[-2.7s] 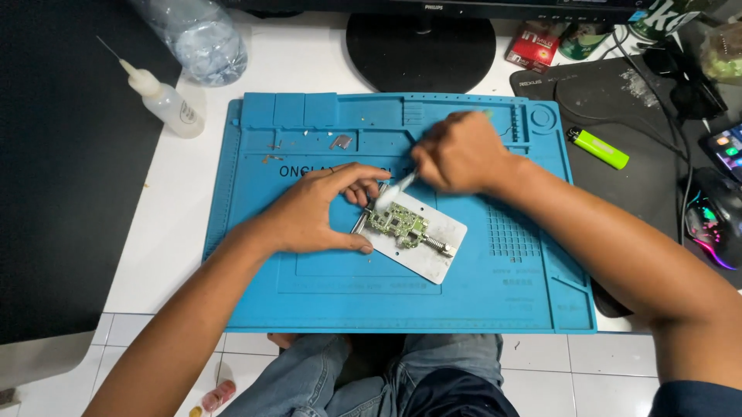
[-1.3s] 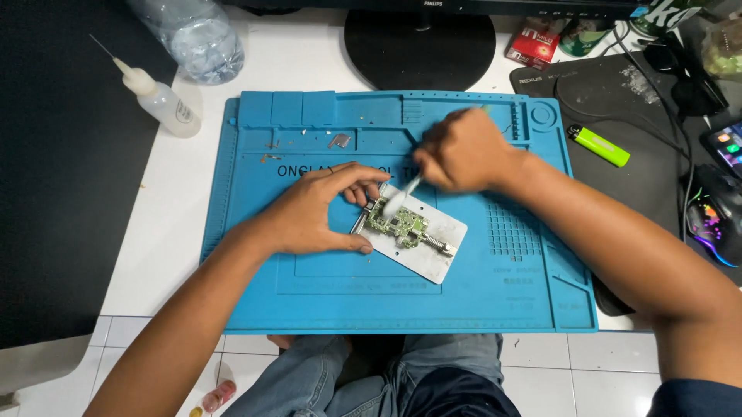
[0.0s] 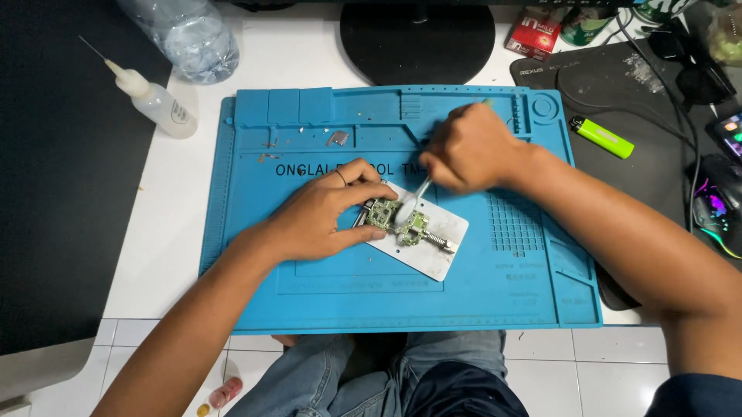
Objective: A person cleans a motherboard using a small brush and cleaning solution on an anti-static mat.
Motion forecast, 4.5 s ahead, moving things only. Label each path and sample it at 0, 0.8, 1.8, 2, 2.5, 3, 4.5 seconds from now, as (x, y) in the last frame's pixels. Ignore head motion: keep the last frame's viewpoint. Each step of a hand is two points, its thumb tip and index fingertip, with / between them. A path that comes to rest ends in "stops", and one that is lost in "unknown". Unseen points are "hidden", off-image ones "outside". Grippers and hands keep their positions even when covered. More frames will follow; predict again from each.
white and green toothbrush: (423, 186) (419, 196) (425, 181) (418, 203) (426, 186) (418, 210) (428, 179)
right hand: (418, 163)/(455, 166) (417, 169)/(449, 174) (420, 160)/(454, 163) (413, 180)/(447, 180) (424, 163)/(458, 167) (412, 182)/(449, 183) (425, 154)/(462, 161)

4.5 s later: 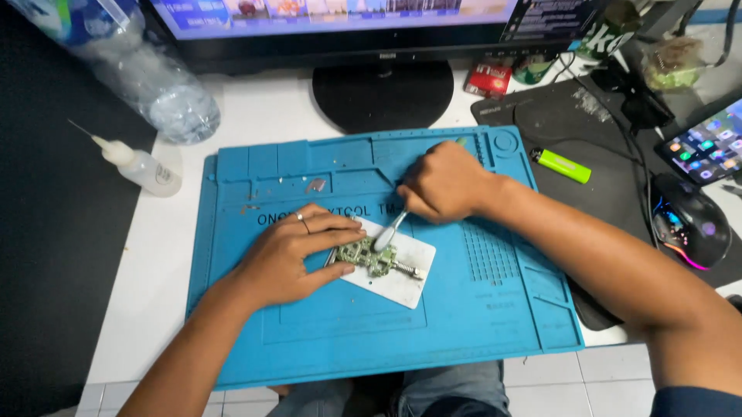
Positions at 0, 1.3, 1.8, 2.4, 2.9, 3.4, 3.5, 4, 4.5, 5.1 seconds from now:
white and green toothbrush: (401, 217) (403, 224) (396, 237) (398, 215) (379, 248) (389, 214) (378, 247) (382, 204) (372, 250) (369, 238)
left hand: (353, 264)/(363, 239) (349, 281)/(358, 235) (349, 281)/(358, 235) (350, 281)/(358, 235) (347, 277)/(360, 232) (348, 284)/(355, 205) (344, 280)/(354, 208) (349, 287)/(352, 209) stops
right hand: (395, 194)/(432, 197) (398, 203)/(429, 203) (388, 216)/(421, 215) (392, 191)/(427, 195) (374, 223)/(407, 223) (387, 191)/(423, 196) (374, 224)/(408, 224) (387, 182)/(424, 192) (372, 228)/(408, 230) (371, 216)/(407, 224)

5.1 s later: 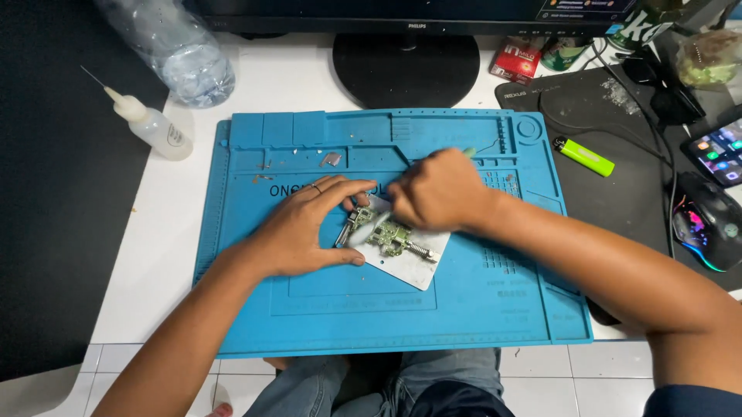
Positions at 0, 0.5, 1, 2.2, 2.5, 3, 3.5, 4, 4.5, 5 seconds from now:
white and green toothbrush: (384, 217) (394, 185) (385, 225) (397, 189) (397, 187) (385, 224) (397, 187) (387, 213) (388, 211) (395, 191)
right hand: (388, 194)/(423, 205) (401, 163)/(435, 177) (390, 200)/(423, 207) (402, 166)/(439, 178) (403, 166)/(437, 177) (388, 201)/(422, 207) (403, 167)/(439, 176) (392, 193)/(427, 202) (392, 188)/(426, 196) (401, 173)/(436, 181)

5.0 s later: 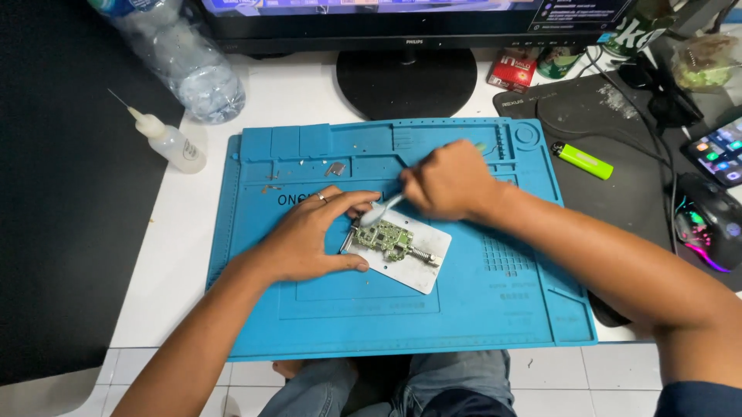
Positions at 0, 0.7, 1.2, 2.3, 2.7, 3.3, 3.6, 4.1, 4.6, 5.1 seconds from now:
white and green toothbrush: (395, 199) (392, 205) (385, 213) (393, 199) (388, 224) (401, 199) (408, 198) (401, 234) (409, 199) (407, 222)
right hand: (400, 181)/(435, 189) (398, 186)/(432, 193) (388, 190)/(424, 201) (401, 180)/(433, 188) (390, 206)/(424, 212) (404, 180)/(441, 187) (410, 175)/(444, 183) (397, 208)/(433, 211) (409, 178)/(444, 183) (405, 199)/(442, 203)

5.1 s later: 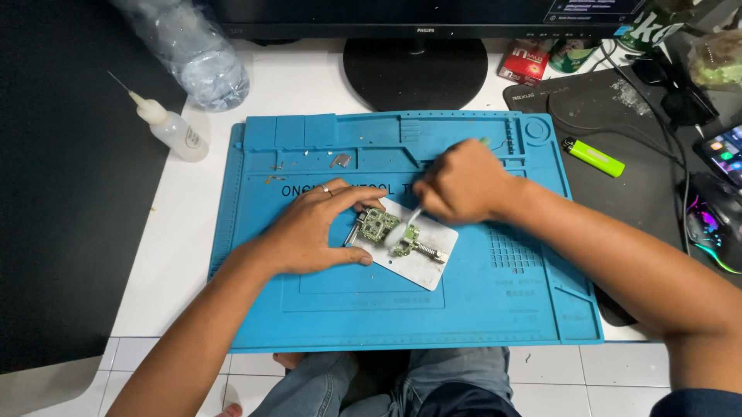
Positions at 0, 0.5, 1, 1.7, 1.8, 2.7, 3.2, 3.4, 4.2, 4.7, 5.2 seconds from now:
white and green toothbrush: (414, 215) (420, 197) (426, 210) (430, 205) (418, 234) (430, 196) (418, 228) (428, 195) (428, 207) (423, 214) (415, 208)
right hand: (413, 192)/(451, 196) (418, 173)/(457, 180) (422, 187)/(456, 187) (425, 177)/(460, 182) (411, 209)/(447, 207) (428, 171)/(463, 174) (414, 207)/(451, 205) (424, 172)/(461, 175) (424, 185)/(459, 186) (415, 192)/(452, 191) (416, 186)/(452, 188)

